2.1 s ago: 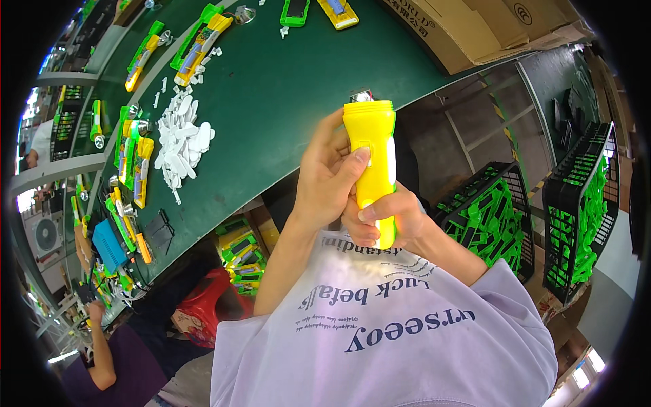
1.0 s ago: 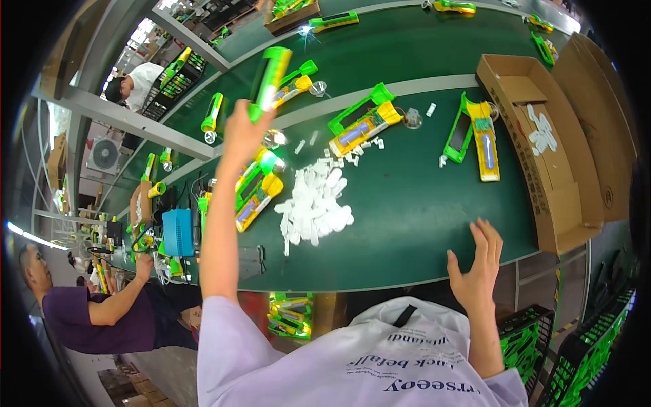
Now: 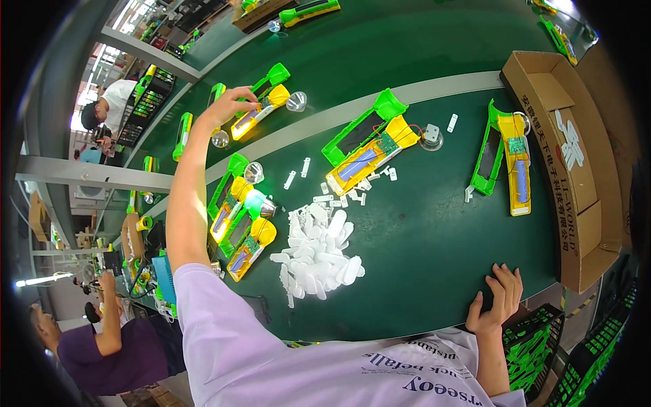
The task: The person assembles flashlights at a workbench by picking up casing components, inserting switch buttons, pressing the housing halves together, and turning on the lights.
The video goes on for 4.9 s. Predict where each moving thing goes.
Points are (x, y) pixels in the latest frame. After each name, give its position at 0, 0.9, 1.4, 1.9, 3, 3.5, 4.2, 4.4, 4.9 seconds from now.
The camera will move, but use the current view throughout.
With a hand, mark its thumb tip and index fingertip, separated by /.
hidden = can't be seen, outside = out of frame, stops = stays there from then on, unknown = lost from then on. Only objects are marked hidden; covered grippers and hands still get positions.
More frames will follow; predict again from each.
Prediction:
yellow and green flashlight: (260, 106) (463, 280) (464, 323) (463, 327) (466, 339) (470, 337) (465, 326) (471, 321) (490, 313)
left hand: (252, 106)/(252, 98) (455, 296)/(437, 253) (440, 304)/(444, 280) (451, 333)/(447, 300) (447, 356)/(444, 321) (451, 355)/(452, 320) (447, 340)/(443, 315) (452, 334)/(448, 319) (459, 347)/(458, 335)
right hand: (482, 297)/(491, 279) (487, 285)/(470, 245) (469, 315)/(459, 290) (473, 316)/(491, 280) (482, 319)/(467, 304) (487, 321)/(471, 310) (467, 321)/(458, 307) (467, 321)/(461, 303) (469, 319)/(479, 286)

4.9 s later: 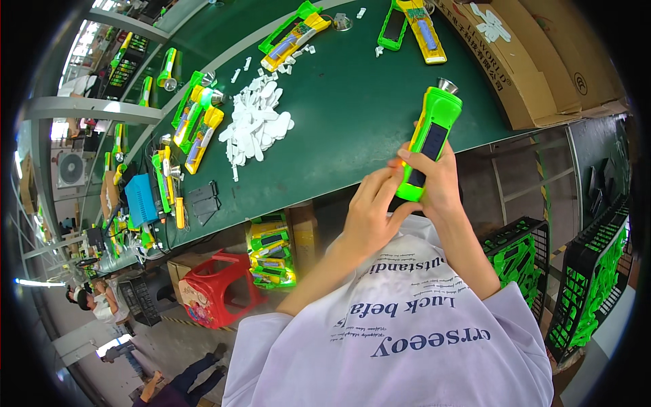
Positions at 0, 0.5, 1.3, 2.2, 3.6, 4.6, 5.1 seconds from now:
yellow and green flashlight: (428, 142) (433, 155) (436, 163) (427, 171) (406, 173) (441, 179) (444, 179)
white oval plastic cover: hidden (284, 120) (342, 152) (405, 166) hidden (453, 175) (459, 175)
small white switch button: hidden hidden hidden hidden hidden (308, 51) (377, 84)
left hand: (413, 202)/(401, 175) (282, 127)/(274, 121) (333, 137)/(345, 134) (400, 173)/(404, 153) (421, 156)/(406, 145) (323, 49)/(310, 49) (378, 75)/(375, 80)
right hand: (405, 150)/(412, 127) (411, 167)/(417, 144) (416, 181)/(417, 153) (409, 197)/(412, 165) (390, 202)/(408, 188) (439, 199)/(420, 192) (448, 201)/(427, 194)

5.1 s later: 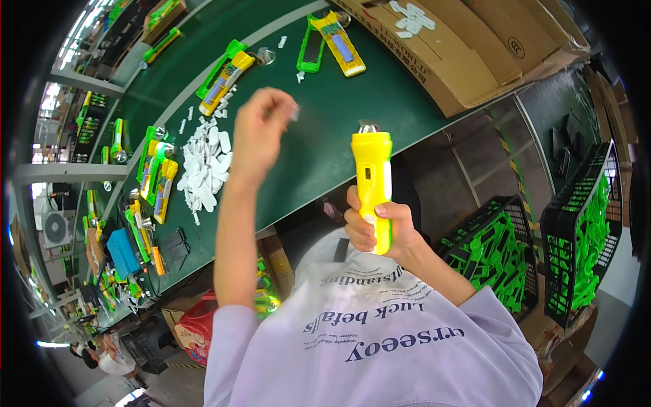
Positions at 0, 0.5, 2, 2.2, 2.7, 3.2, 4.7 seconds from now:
yellow and green flashlight: (373, 188) (372, 195) (362, 204) (362, 205) (350, 210) (354, 212) (144, 99)
white oval plastic cover: (388, 180) (387, 190) (375, 197) (373, 199) (363, 203) (367, 206) (145, 103)
small white switch button: (294, 113) (365, 184) (353, 191) (350, 193) hidden hidden hidden
left hand: (292, 104)/(292, 110) (359, 175)/(358, 175) (347, 191)/(339, 196) (347, 194)/(335, 198) (335, 185)/(357, 184) (337, 192)/(361, 180) (149, 110)/(138, 115)
right hand: (381, 209)/(360, 206) (378, 222)/(357, 220) (359, 235)/(350, 229) (351, 238)/(346, 232) (342, 237)/(343, 238) (347, 244)/(348, 244) (349, 151)/(349, 133)

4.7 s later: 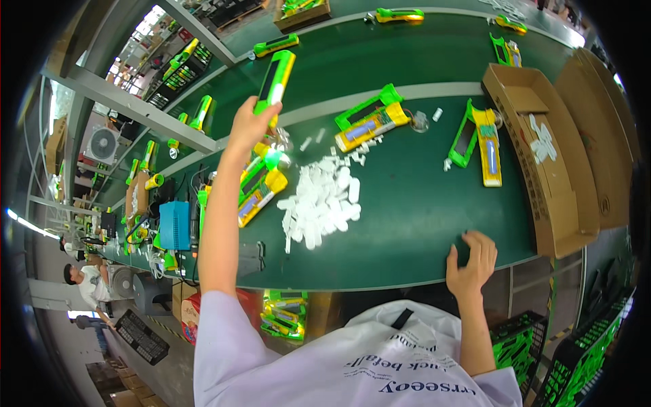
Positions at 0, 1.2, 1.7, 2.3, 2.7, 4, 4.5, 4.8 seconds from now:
yellow and green flashlight: (273, 89) hidden (255, 109) stops
yellow and green flashlight: (275, 45) (288, 38) (441, 227) (446, 286) (438, 288) (440, 278) (443, 283) (439, 284)
left hand: (282, 107)/(262, 101) (301, 52)/(312, 40) (416, 270)/(436, 277) (421, 310)/(418, 272) (422, 314)/(415, 276) (429, 303)/(428, 271) (431, 311)/(431, 278) (427, 303)/(424, 280)
right hand: (459, 250)/(469, 238) (458, 265)/(458, 259) (460, 244)/(435, 226) (458, 279)/(439, 259) (446, 278)/(440, 260) (451, 277)/(451, 258) (452, 283)/(446, 262) (443, 287)/(434, 268)

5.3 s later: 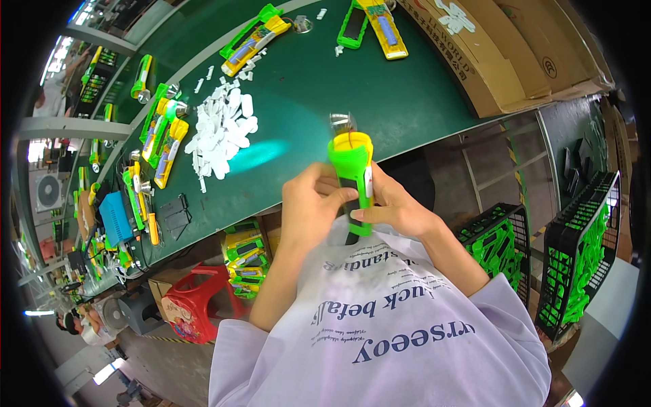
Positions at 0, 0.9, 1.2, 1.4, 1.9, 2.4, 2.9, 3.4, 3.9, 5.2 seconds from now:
yellow and green flashlight: (355, 181) (356, 177) (349, 188) (352, 188) (371, 190) (389, 182) (397, 178) (401, 176) (397, 179) (408, 179)
white oval plastic cover: hidden hidden hidden hidden hidden (248, 124) (306, 141) (317, 128) (312, 129) (396, 169)
left hand: (348, 192)/(341, 177) (346, 183)/(343, 176) (361, 184)/(348, 166) (365, 178)/(351, 159) (329, 167)/(320, 157) (245, 134)/(243, 122) (294, 140)/(300, 128) (309, 139)/(317, 125) (305, 134)/(305, 119) (394, 182)/(391, 180)
right hand: (356, 206)/(348, 158) (351, 202)/(355, 161) (353, 214)/(352, 175) (346, 222)/(352, 182) (355, 225)/(356, 192) (371, 212)/(375, 178) (383, 207)/(383, 177) (386, 207)/(385, 175) (383, 210)/(382, 176) (389, 207)/(388, 172)

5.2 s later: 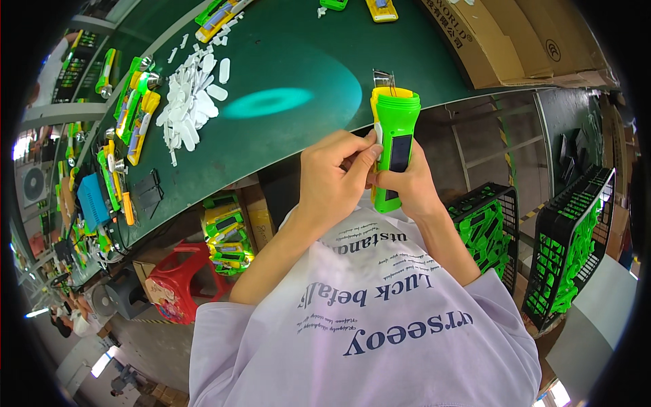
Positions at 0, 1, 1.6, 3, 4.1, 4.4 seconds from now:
yellow and green flashlight: (393, 148) (363, 146) (388, 159) (401, 161) (375, 174) (372, 174)
white oval plastic cover: (378, 135) hidden (407, 155) (419, 157) (384, 172) (380, 172)
left hand: (376, 150)/(373, 148) (375, 134)/(356, 116) (290, 39)/(283, 40) (387, 150)/(393, 143) (357, 180)/(357, 138) (355, 174)/(356, 137)
right hand: (371, 177)/(370, 139) (346, 183)/(366, 157) (396, 202)/(369, 187) (405, 203)/(378, 182) (361, 217)/(362, 204) (360, 217)/(365, 206)

